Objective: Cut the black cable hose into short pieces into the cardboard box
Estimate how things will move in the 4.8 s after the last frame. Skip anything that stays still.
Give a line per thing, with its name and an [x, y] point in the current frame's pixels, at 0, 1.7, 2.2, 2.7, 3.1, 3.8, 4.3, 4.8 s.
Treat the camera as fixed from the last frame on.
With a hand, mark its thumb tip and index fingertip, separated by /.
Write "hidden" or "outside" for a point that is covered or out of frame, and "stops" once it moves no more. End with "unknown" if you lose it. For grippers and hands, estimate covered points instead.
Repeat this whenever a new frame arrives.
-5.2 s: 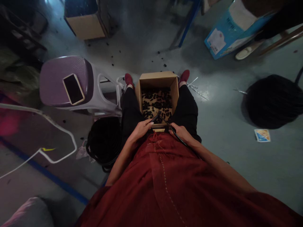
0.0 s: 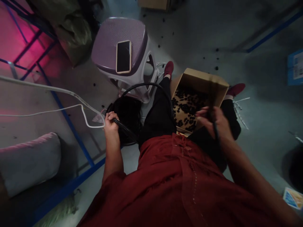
black cable hose: [144, 84] [165, 114] [171, 120] [176, 125] [192, 130] [175, 124] [182, 125] [194, 127]
black-handled scissors: [213, 113] [238, 127] [238, 129] [238, 131] [209, 127] [204, 127] [212, 127] [208, 125]
right hand: [198, 117]/[205, 109] [232, 143]/[223, 128] unknown

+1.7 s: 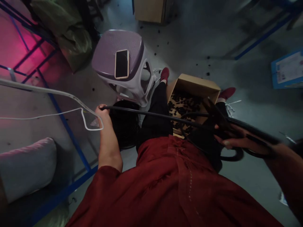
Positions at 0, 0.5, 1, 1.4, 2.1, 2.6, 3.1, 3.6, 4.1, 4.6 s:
black cable hose: [161, 116] [166, 121] [172, 126] [187, 131] [171, 125] [178, 126] [188, 128] [198, 129] [190, 117] [187, 118]
black-handled scissors: [226, 126] [227, 128] [227, 131] [202, 127] [198, 128] [205, 128] [201, 125] [204, 124] [218, 118] [202, 139]

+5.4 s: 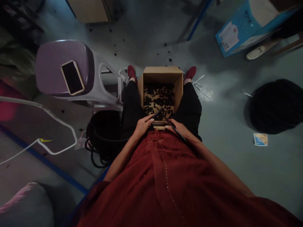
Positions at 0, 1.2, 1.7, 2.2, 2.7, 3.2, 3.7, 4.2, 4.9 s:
black-handled scissors: [173, 127] [170, 126] [169, 125] stops
left hand: [153, 120]/[154, 115] [152, 119]/[153, 115] [152, 119]/[153, 114] [151, 118]/[152, 114] [149, 117]/[150, 114] [151, 117]/[152, 114] [152, 118]/[154, 114] [152, 119]/[154, 115] [153, 118]/[153, 123]

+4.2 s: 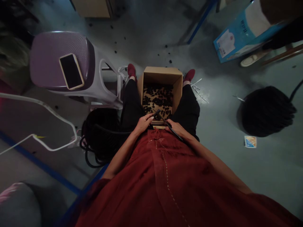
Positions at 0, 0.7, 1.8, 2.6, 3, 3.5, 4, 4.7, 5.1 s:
black cable hose: [155, 114] [155, 115] [157, 118] [164, 118] [160, 109] [156, 108] [158, 111] stops
black-handled scissors: [168, 124] [167, 124] [170, 122] [177, 108] [177, 110] [173, 127] [171, 124] stops
left hand: [153, 118]/[155, 114] [154, 117]/[153, 122] [156, 119]/[155, 124] [161, 123]/[163, 120] [154, 115]/[156, 113] [153, 114]/[153, 113] [156, 116]/[157, 114] stops
right hand: [165, 127]/[165, 126] [166, 128]/[165, 126] [166, 124]/[167, 123] [170, 111]/[172, 108] [172, 115]/[173, 114] [166, 127]/[168, 122] [165, 125]/[165, 120] [168, 126]/[167, 125] [168, 126]/[168, 126]

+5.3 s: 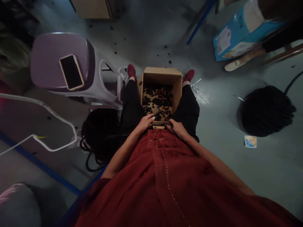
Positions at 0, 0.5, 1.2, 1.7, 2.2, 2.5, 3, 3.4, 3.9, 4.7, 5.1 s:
black cable hose: [157, 114] [161, 119] [164, 118] [163, 111] [158, 106] [157, 108] [158, 109] [158, 109] [158, 109] [162, 113] [163, 113]
black-handled scissors: [169, 123] [172, 119] [177, 109] [184, 103] [174, 121] [173, 120] [171, 120] [171, 121] [169, 123] [171, 125] [171, 125]
left hand: [156, 118]/[157, 115] [158, 122]/[159, 119] [160, 124]/[162, 119] [158, 116]/[160, 113] [154, 112]/[154, 109] [154, 113]/[155, 110] [155, 114]/[156, 111] [155, 115]/[156, 116] [155, 112]/[155, 117] [162, 115]/[161, 119] [164, 114]/[162, 118]
right hand: [168, 126]/[167, 125] [169, 122]/[170, 122] [170, 114]/[173, 110] [177, 108]/[178, 106] [171, 124]/[171, 123] [169, 124]/[169, 122] [167, 124]/[167, 121] [167, 124]/[167, 122] [165, 126]/[167, 124] [169, 128]/[169, 123] [169, 128]/[170, 123]

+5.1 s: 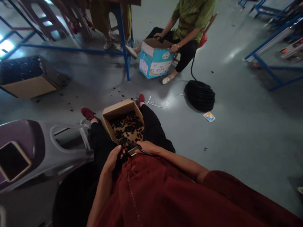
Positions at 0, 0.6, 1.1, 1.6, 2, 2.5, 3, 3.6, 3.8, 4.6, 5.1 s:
black cable hose: [123, 144] [118, 144] [117, 143] [117, 150] [119, 147] [100, 180] [118, 146] [122, 142] [123, 143] [121, 143] [121, 142]
left hand: [122, 145]/[125, 149] [118, 148]/[121, 151] [116, 149]/[121, 149] [115, 152]/[121, 152] [120, 148]/[124, 151] [121, 150]/[123, 154] [118, 150]/[122, 150] [123, 147]/[123, 144] [123, 147]/[124, 144] [122, 145]/[125, 146] [121, 144]/[125, 145]
right hand: [136, 152]/[136, 147] [132, 152]/[133, 147] [132, 152]/[131, 147] [134, 153]/[132, 150] [136, 152]/[135, 148] [134, 152]/[135, 147] [131, 152]/[132, 148] [131, 150]/[130, 145] stops

